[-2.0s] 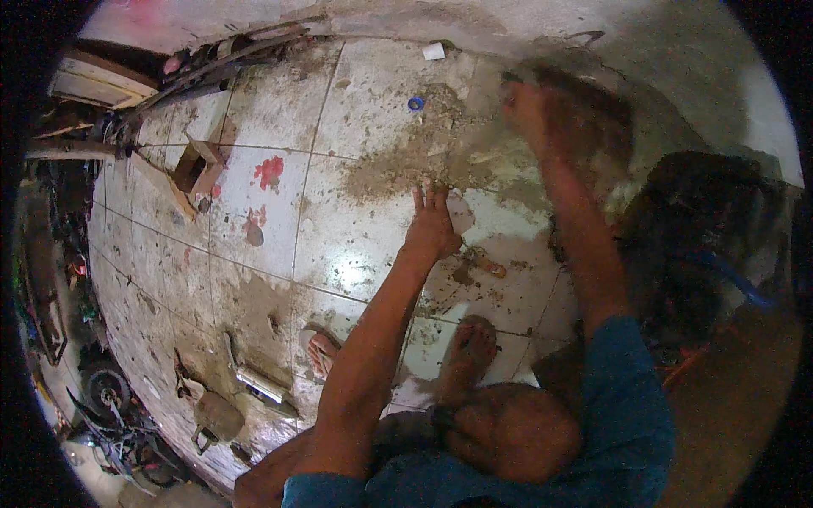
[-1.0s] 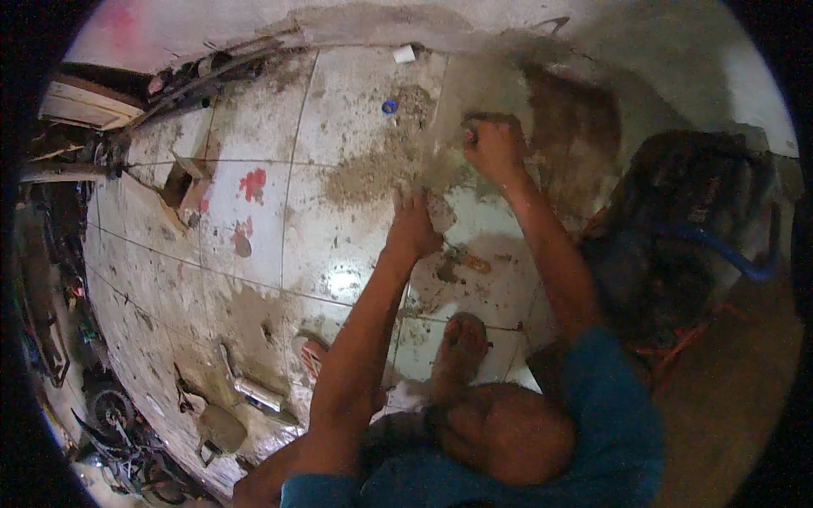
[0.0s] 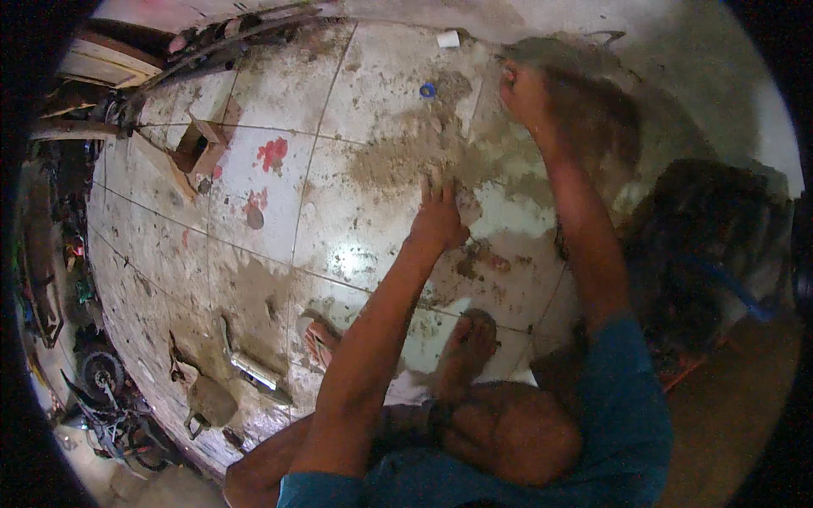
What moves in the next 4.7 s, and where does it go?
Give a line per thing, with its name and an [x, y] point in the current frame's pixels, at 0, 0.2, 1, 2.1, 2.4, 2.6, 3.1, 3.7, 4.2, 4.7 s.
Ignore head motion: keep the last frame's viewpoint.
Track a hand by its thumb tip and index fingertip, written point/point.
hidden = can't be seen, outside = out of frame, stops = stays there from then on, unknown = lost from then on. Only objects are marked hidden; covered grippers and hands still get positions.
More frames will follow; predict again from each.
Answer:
small paintbrush: [506, 70] [462, 92] [465, 56] [419, 86] [409, 126] [461, 93] [499, 169] [439, 187] [451, 143] [454, 109]
pile of dirt and debris: [409, 163] [409, 163] [409, 163] [409, 163] [387, 162] [306, 242] stops
left hand: [461, 230]/[448, 182] [452, 229]/[439, 182] [383, 264]/[351, 233] [383, 264]/[352, 235] [382, 261]/[350, 232] [381, 258]/[349, 230] [382, 256]/[355, 231] [376, 271]/[339, 240] [386, 301]/[337, 285] [391, 297]/[341, 280]
right hand: [489, 91]/[488, 78] [466, 99]/[461, 84] [465, 61]/[459, 50] [423, 86]/[413, 77] [419, 122]/[412, 110] [444, 121]/[443, 108] [484, 195]/[483, 173] [463, 187]/[465, 168] [439, 161]/[441, 146] [437, 130]/[439, 116]

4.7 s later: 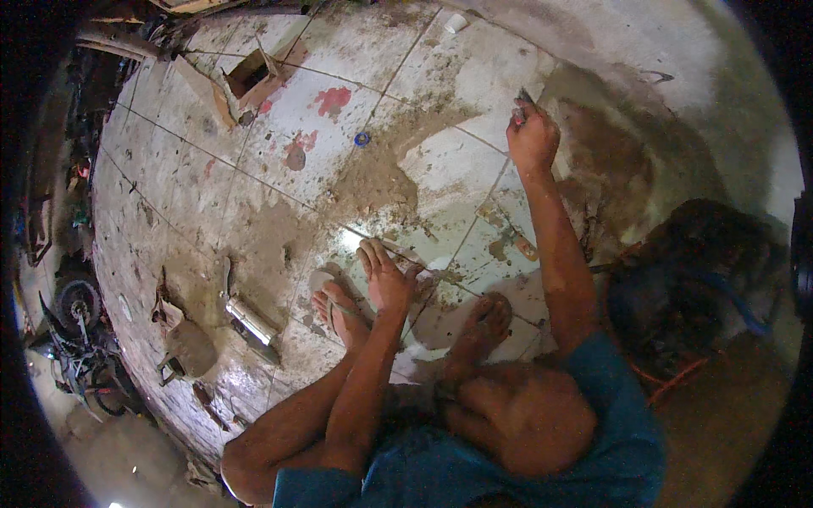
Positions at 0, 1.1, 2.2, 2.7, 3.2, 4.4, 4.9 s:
small paintbrush: [522, 105] [500, 59] [438, 140] [481, 163] [574, 198] [466, 178] [413, 155]
wooden-handled scraper: [514, 236] [514, 236] hidden hidden [459, 248] hidden hidden
left hand: [416, 268]/[371, 240] [418, 267]/[377, 240] [413, 266]/[374, 241] [475, 284]/[472, 256] [480, 283]/[497, 265] [238, 352]/[236, 336] [280, 349]/[275, 336]
right hand: [502, 119]/[507, 107] [486, 69]/[487, 59] [429, 147]/[427, 131] [487, 196]/[487, 172] [557, 213]/[563, 200] [442, 212]/[442, 192] [394, 183]/[394, 167]

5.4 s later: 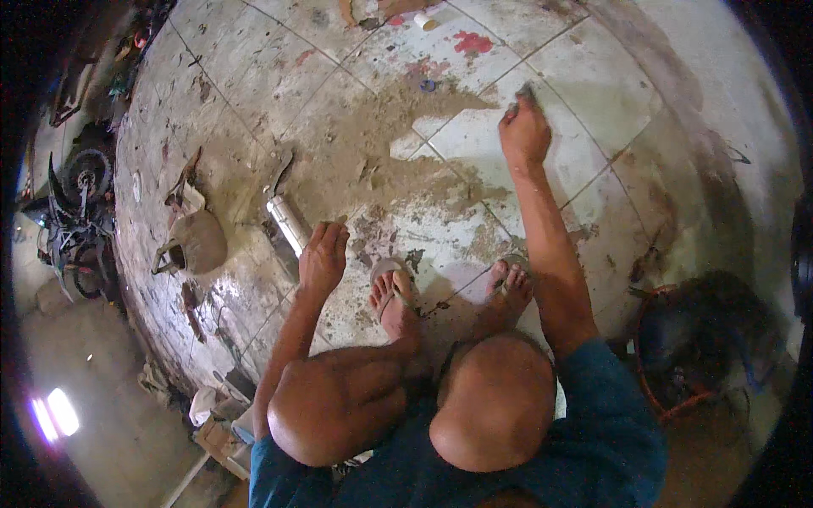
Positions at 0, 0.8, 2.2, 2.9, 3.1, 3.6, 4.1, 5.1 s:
small paintbrush: [523, 99] [419, 110] [401, 199] [587, 133] [425, 138] [421, 78] [445, 60] [403, 27]
wooden-handled scraper: hidden [360, 231] [348, 214] [327, 237] [345, 220] [346, 222] [349, 233] [338, 248]
pile of dirt and debris: [381, 133] [359, 172] [348, 166] [336, 166] stops
left hand: [350, 236]/[349, 222] [367, 245]/[365, 231] [352, 223]/[350, 210] [334, 243]/[329, 232] [350, 227]/[346, 217] [351, 230]/[347, 218] [360, 239]/[355, 228] [347, 254]/[343, 243]
right hand: [500, 118]/[503, 106] [431, 136]/[426, 115] [405, 223]/[407, 203] [536, 144]/[538, 133] [435, 158]/[431, 143] [413, 111]/[415, 106] [424, 78]/[427, 80] [378, 59]/[380, 52]

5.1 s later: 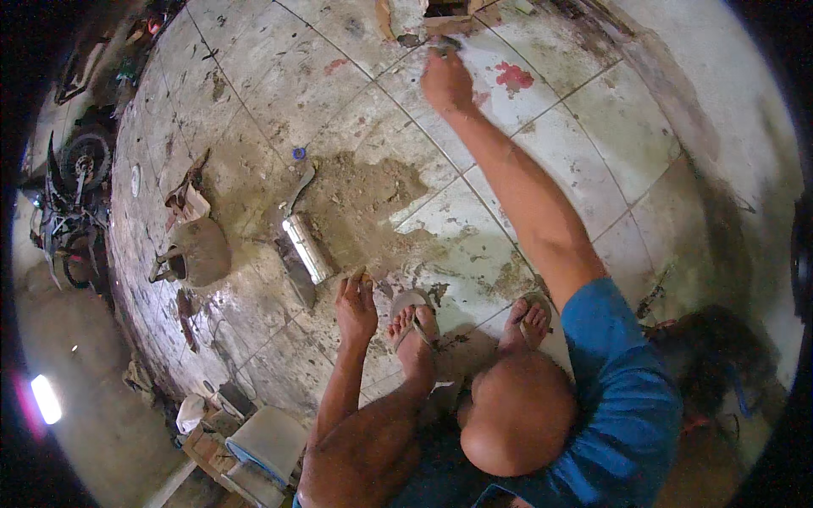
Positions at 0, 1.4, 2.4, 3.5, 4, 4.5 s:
small paintbrush: [445, 48] [419, 203] [520, 261] [588, 314] [535, 273] [408, 238]
wooden-handled scraper: [357, 274] [373, 263] [381, 241] [367, 227] [349, 236] [340, 251]
pile of dirt and debris: [360, 197] [358, 205] [341, 204] stops
left hand: [367, 281]/[362, 269] [371, 278]/[369, 269] [391, 248]/[385, 232] [381, 239]/[376, 226] [357, 242]/[350, 232] [346, 257]/[338, 248]
right hand: [414, 79]/[417, 70] [424, 243]/[421, 223] [523, 294]/[525, 282] [570, 321]/[577, 318] [488, 301]/[498, 294] [399, 270]/[400, 255]

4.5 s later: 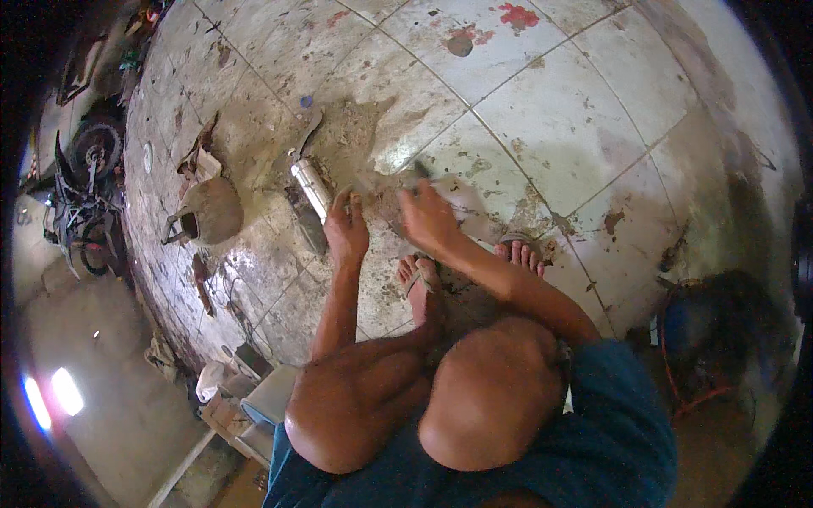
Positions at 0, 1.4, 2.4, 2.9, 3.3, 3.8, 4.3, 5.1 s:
small paintbrush: [417, 177] [391, 93] [647, 187] [596, 174] [591, 167] [583, 159] stops
wooden-handled scraper: [348, 193] [344, 206] [441, 162] [560, 161] [603, 158] [628, 140] [638, 141] [638, 141]
dark-handled metal scraper: [672, 250] [672, 250] [672, 250] [672, 250] [672, 250] [653, 241] [670, 188] [668, 178]
left hand: [354, 198]/[346, 190] [355, 211]/[348, 200] [434, 169]/[431, 156] [540, 172]/[547, 156] [595, 180]/[611, 173] [610, 189]/[632, 183] [626, 188]/[642, 174] [646, 186]/[655, 167]
right hand: [409, 209]/[409, 193] [369, 134]/[371, 119] [615, 197]/[620, 185] [594, 195]/[595, 185] [627, 197]/[639, 199] [645, 240]/[656, 235] [654, 201]/[661, 191] [660, 192]/[659, 186]

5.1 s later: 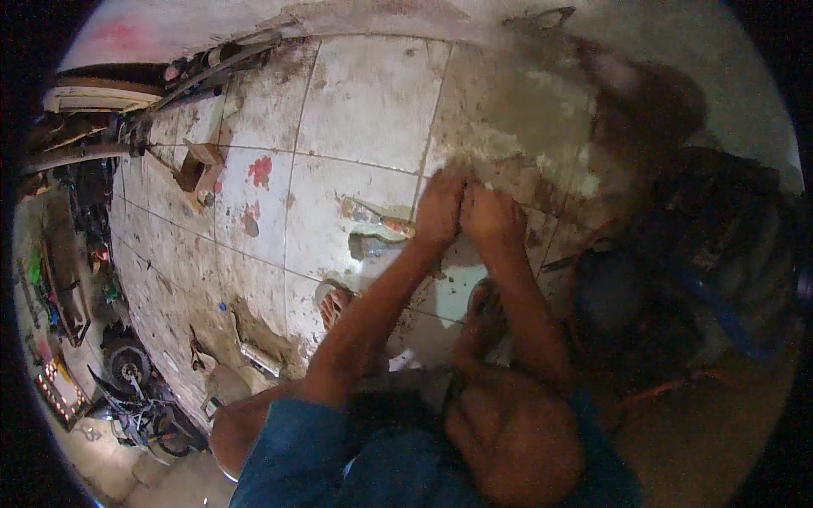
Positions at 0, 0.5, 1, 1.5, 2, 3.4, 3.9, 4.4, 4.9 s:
dark-handled metal scraper: [465, 180] [460, 156] [450, 177] [446, 162] [450, 154] [464, 152] [471, 168] [476, 162] [472, 145]
left hand: [465, 195]/[464, 166] [458, 177]/[459, 152] [454, 186]/[454, 165] [452, 185]/[456, 162] [457, 183]/[461, 157] [462, 171]/[467, 151] [466, 178]/[472, 158] [472, 170]/[476, 148] [469, 162]/[472, 149]
right hand: [469, 199]/[473, 187] [461, 179]/[468, 182] [456, 189]/[466, 190] [448, 179]/[464, 184] [454, 181]/[465, 180] [468, 169]/[475, 172] [471, 181]/[481, 181] [471, 171]/[479, 170] [471, 164]/[480, 163]

